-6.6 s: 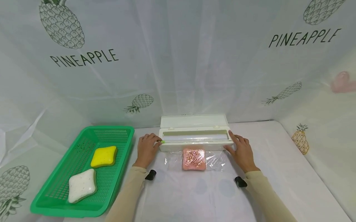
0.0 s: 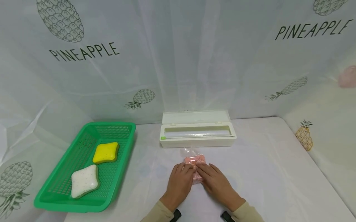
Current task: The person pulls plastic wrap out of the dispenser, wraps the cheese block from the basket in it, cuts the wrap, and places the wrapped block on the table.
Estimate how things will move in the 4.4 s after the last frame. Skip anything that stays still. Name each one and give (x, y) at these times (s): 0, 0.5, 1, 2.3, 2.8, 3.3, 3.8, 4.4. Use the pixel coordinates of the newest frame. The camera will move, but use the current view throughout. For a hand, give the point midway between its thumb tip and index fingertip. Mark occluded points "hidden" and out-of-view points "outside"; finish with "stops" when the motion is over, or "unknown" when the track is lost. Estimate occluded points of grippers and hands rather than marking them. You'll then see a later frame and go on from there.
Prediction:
pink cheese block: (196, 168) (196, 169) (196, 174) (197, 177) stops
clear plastic wrap sheet: (195, 165) (195, 166) (195, 170) (196, 172) (198, 176) stops
left hand: (195, 175) (196, 181) (196, 186) (188, 158) (194, 173) (195, 179) (197, 183) (197, 185)

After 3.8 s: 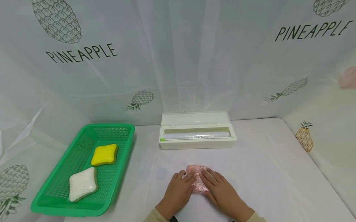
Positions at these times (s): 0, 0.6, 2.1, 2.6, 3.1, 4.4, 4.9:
pink cheese block: (199, 179) (199, 179) (200, 180) (202, 182) (200, 181) (218, 179) (239, 170)
clear plastic wrap sheet: (199, 179) (199, 179) (200, 180) (202, 182) (200, 181) (218, 179) (239, 170)
left hand: (196, 185) (196, 187) (200, 186) (193, 175) (192, 181) (213, 183) (235, 173)
right hand: (204, 187) (204, 188) (209, 177) (212, 174) (207, 177) (225, 182) (248, 173)

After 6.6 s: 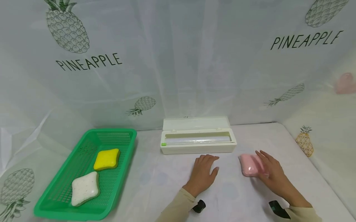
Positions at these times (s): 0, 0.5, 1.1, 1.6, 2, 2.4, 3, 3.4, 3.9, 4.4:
left hand: (220, 164) (178, 147) (173, 146) (173, 144) (172, 142) (171, 140) (172, 140) (172, 139) (171, 142) (169, 140)
right hand: (259, 165) (234, 155) (223, 148) (223, 144) (223, 143) (224, 139) (226, 139) (229, 139) (230, 138) (232, 138)

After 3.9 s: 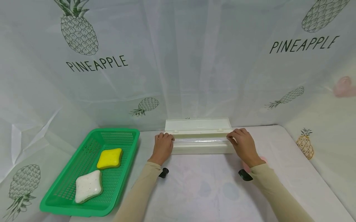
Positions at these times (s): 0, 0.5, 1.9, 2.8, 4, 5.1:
clear plastic wrap sheet: (200, 141) (200, 139) (200, 136) (202, 132) (202, 123) (201, 114)
left hand: (173, 142) (171, 140) (167, 136) (164, 128) (160, 110) (156, 93)
right hand: (231, 139) (233, 139) (241, 134) (247, 126) (253, 105) (254, 86)

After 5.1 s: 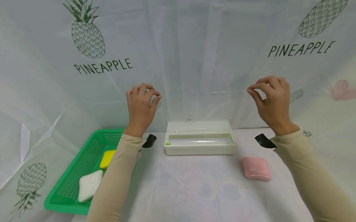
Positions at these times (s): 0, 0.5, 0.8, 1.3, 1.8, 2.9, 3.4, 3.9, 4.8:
clear plastic wrap sheet: (202, 115) (203, 114) (204, 119) (204, 155) (202, 179) (201, 186) stops
yellow cheese block: (109, 159) (109, 159) (109, 159) (109, 159) (109, 159) (109, 159) (109, 159) (115, 157) (117, 157)
left hand: (159, 95) (159, 91) (160, 102) (161, 169) (165, 209) (163, 211) (137, 167) (118, 155) (116, 158)
right hand: (252, 88) (254, 84) (257, 99) (257, 171) (244, 215) outside outside outside outside

